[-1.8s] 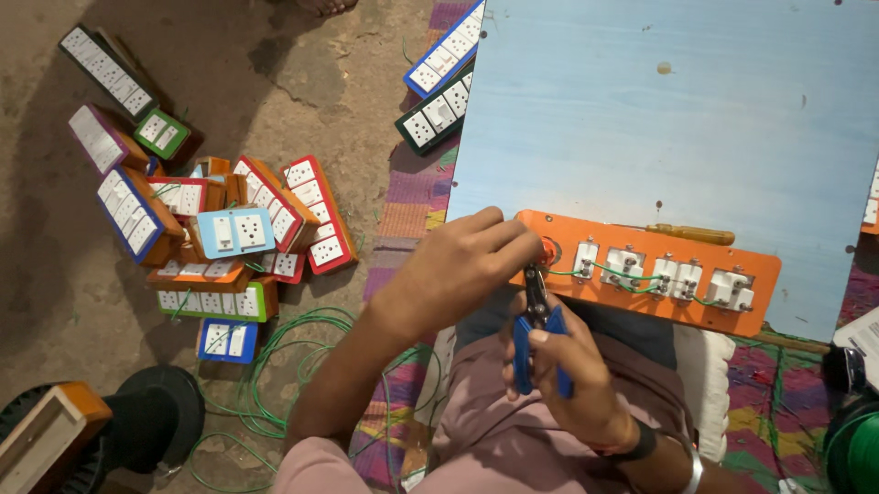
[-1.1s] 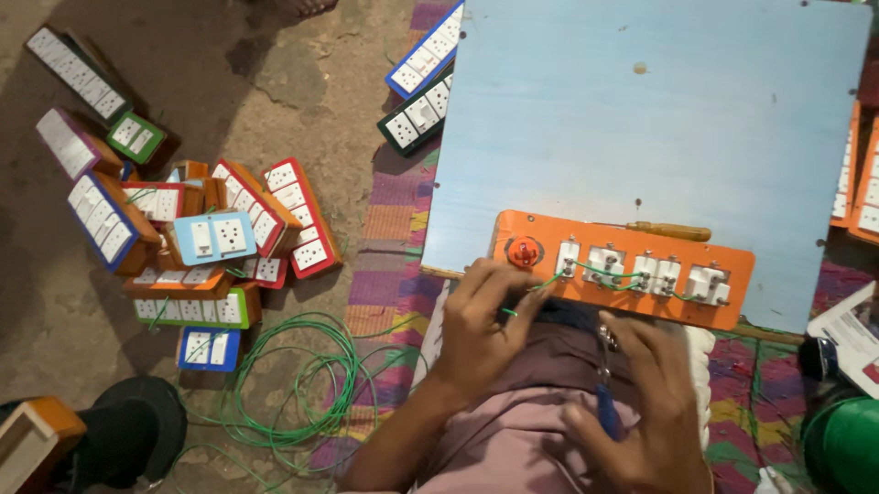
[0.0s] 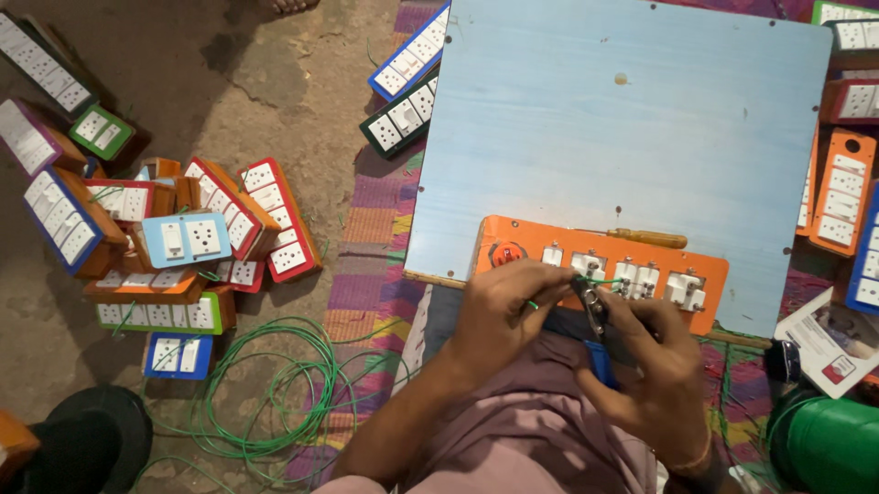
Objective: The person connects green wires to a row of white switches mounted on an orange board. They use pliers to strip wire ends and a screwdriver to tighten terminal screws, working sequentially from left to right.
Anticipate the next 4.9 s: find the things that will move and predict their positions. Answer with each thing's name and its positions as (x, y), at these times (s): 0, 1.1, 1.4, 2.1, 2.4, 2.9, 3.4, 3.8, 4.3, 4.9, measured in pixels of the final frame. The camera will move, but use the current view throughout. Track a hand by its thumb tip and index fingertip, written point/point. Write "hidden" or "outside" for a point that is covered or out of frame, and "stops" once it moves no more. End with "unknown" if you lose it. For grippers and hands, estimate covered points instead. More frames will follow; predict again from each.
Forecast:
blue-handled wire stripper pliers: (596, 336) (645, 335) (709, 193) (675, 157) stops
yellow-handled screwdriver: (633, 236) (633, 236) (633, 236) (633, 236) (633, 236) (633, 236) (644, 236) (652, 236) (552, 350) (596, 324)
short green wire: (582, 280) (588, 283) (562, 276) (519, 281) (517, 280) (528, 284) (547, 282) stops
left hand: (561, 288)/(569, 272) (594, 293)/(573, 287) (547, 295)/(546, 283) (507, 283)/(507, 282) (504, 269)/(497, 271) (509, 264)/(521, 247) (509, 267)/(514, 247) (505, 268)/(509, 248) (511, 348)/(509, 317) (516, 299)/(508, 272)
right hand: (584, 361)/(602, 288) (614, 363)/(645, 300) (669, 224)/(725, 141) (529, 291)/(532, 287) (521, 286)/(533, 283) (528, 286)/(540, 288) (589, 216)/(585, 207) (605, 238)/(591, 222) (644, 376)/(653, 356) (616, 316)/(630, 284)

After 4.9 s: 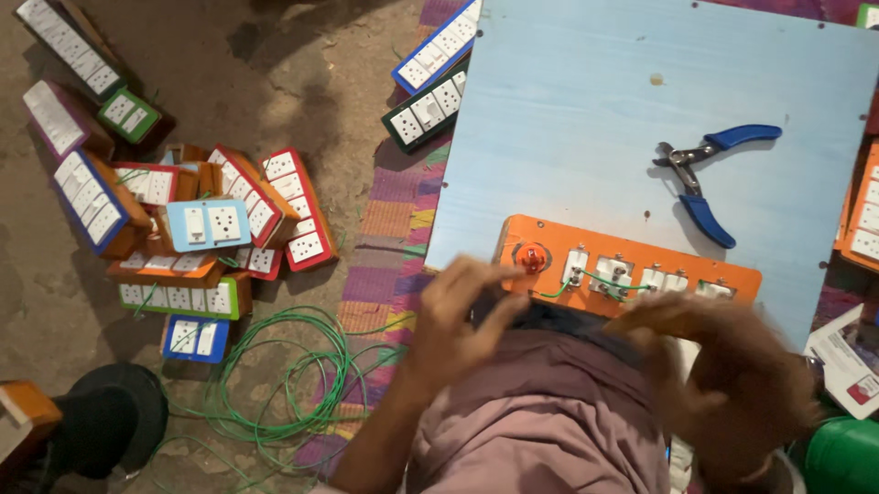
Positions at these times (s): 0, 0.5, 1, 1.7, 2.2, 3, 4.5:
yellow-handled screwdriver: (611, 333) (588, 259) (572, 262) (569, 253) (568, 253) (565, 254) hidden
short green wire: (560, 291) (560, 291) (560, 291) (560, 291) (560, 291) (560, 291) (532, 274)
left hand: (529, 302)/(522, 274) (529, 262)/(529, 245) (528, 263)/(530, 244) (529, 262)/(530, 244) (529, 262)/(531, 243) (529, 262)/(530, 243) (514, 272)/(521, 245)
right hand: (632, 326)/(650, 295) (584, 261)/(611, 242) (548, 268)/(568, 251) (574, 269)/(580, 247) (564, 263)/(575, 243) (561, 266)/(575, 242) (542, 284)/(544, 277)

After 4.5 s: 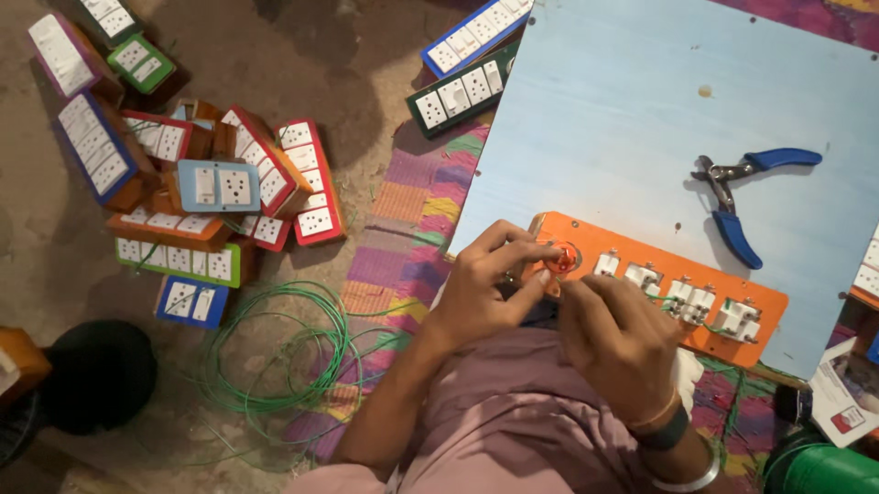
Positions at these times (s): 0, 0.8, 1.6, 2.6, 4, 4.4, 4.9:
left hand: (542, 276)/(555, 251) (537, 314)/(556, 275) (536, 318)/(554, 275) (538, 318)/(556, 272) (545, 284)/(554, 247) (554, 269)/(557, 244) (553, 270)/(558, 248)

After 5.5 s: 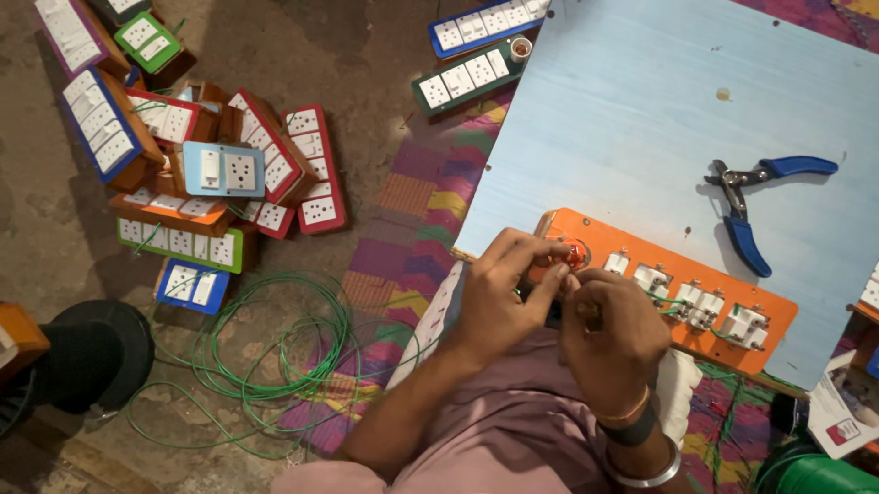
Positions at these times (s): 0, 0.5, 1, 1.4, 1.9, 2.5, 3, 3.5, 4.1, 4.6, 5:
left hand: (560, 267)/(563, 247) (560, 269)/(566, 245) (561, 274)/(566, 246) (559, 298)/(570, 269) (541, 294)/(533, 291) (533, 290)/(554, 275) (526, 275)/(521, 270) (509, 269)/(520, 256) (502, 273)/(544, 265) (529, 259)/(524, 273) (533, 230)/(527, 241)
right hand: (568, 278)/(582, 292) (575, 283)/(586, 294) (571, 284)/(584, 277) (579, 292)/(583, 284) (567, 300)/(573, 290) (582, 297)/(585, 292) (583, 298)/(593, 291) (594, 309)/(615, 285) (592, 301)/(600, 295) (594, 296)/(603, 286) (579, 274)/(591, 274)

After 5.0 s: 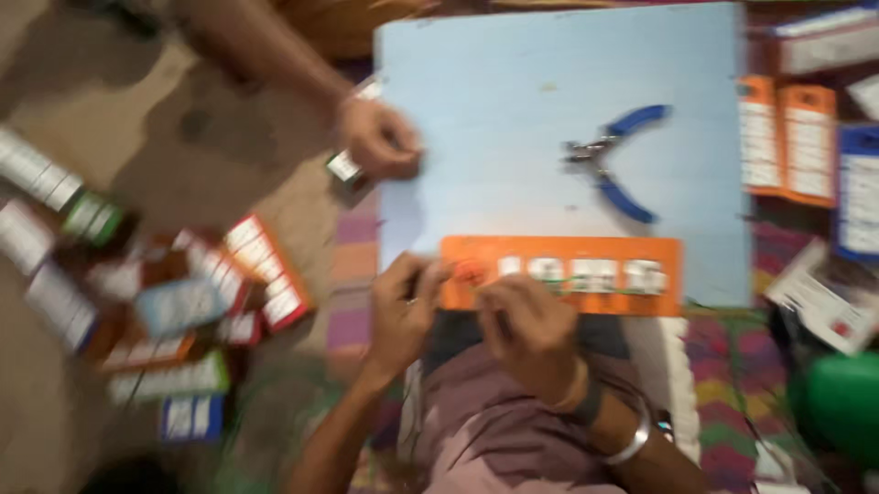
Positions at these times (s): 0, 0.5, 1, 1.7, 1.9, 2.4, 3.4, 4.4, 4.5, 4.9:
left hand: (440, 267)/(441, 277) (466, 325)/(466, 288) (468, 333)/(467, 290) (467, 327)/(459, 284) (465, 298)/(461, 266) (470, 290)/(466, 268) stops
right hand: (483, 294)/(488, 292) (478, 300)/(488, 294) (480, 299)/(482, 294) (482, 292)/(481, 288) (481, 292)/(482, 289) (481, 295)/(485, 295) (473, 295)/(492, 312) (488, 295)/(482, 291) stops

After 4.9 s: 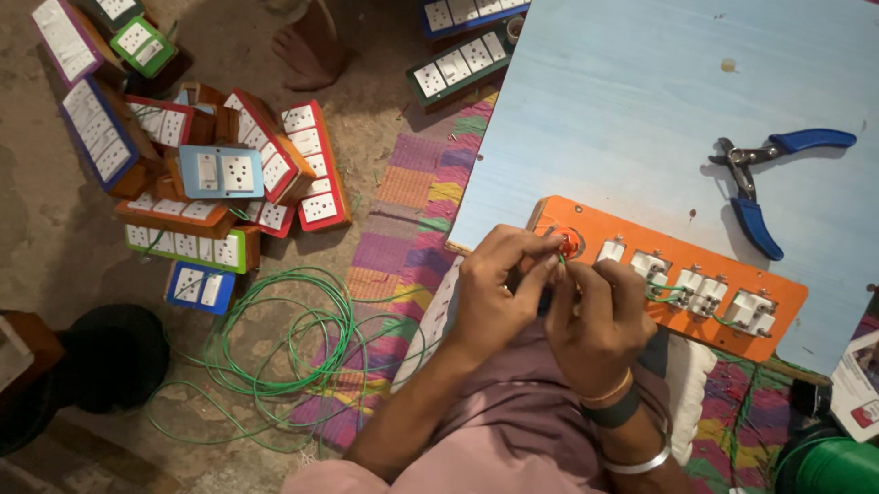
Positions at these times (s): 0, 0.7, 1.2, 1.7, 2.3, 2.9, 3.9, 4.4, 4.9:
yellow-handled screwdriver: hidden hidden hidden hidden (669, 269) (632, 287) (610, 294) (626, 277) (622, 280)
short green wire: (563, 259) (567, 255) (581, 294) (596, 287) stops
left hand: (550, 256)/(555, 236) (554, 254)/(554, 233) (547, 261)/(551, 244) (550, 272)/(557, 253) (563, 276)/(563, 253) (565, 276)/(564, 254) (572, 272)/(570, 250) (574, 273)/(573, 254) (577, 278)/(575, 255)
right hand: (565, 263)/(575, 266) (564, 281)/(576, 274) (567, 346)/(573, 331) (581, 327)/(601, 318) (677, 284)/(738, 283) (646, 287)/(700, 283) (593, 302)/(630, 247) (612, 275)/(668, 216) (605, 280)/(657, 222)

